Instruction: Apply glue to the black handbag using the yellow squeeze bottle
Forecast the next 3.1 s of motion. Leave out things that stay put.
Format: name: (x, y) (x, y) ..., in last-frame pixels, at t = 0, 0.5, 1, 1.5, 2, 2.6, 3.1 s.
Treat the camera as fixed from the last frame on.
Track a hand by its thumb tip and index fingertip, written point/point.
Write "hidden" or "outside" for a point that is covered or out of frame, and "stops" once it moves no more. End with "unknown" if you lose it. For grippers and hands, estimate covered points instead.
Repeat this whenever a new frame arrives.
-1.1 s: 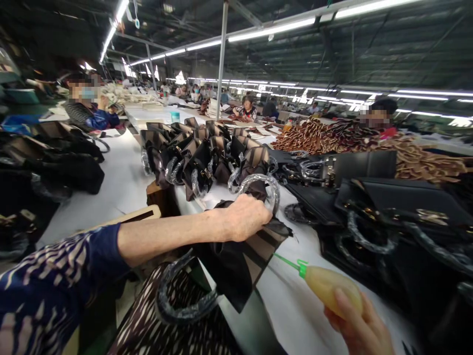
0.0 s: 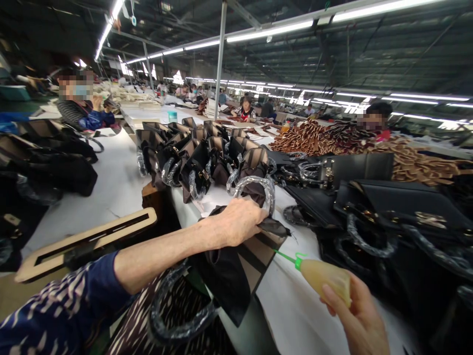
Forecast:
black handbag with wrapped handles: (236, 259) (236, 262) (233, 273) (232, 279) stops
yellow squeeze bottle with green nozzle: (323, 280) (319, 288) (322, 292) (318, 294) (321, 296) (320, 301) (317, 309)
left hand: (257, 226)/(255, 227) (256, 226)/(255, 226) (246, 242)/(246, 239) stops
right hand: (326, 281)/(338, 270) (323, 287)/(329, 274) (328, 285)/(327, 282) (322, 290)/(325, 282) (327, 290)/(326, 285) (324, 294)/(325, 287) (320, 304)/(320, 294)

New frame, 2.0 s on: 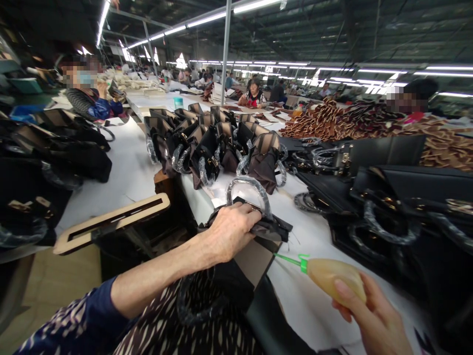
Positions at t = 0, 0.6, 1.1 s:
yellow squeeze bottle with green nozzle: (333, 278) (332, 283) (329, 290)
right hand: (341, 273)/(339, 269) (337, 276)/(338, 271) (332, 285)/(331, 277)

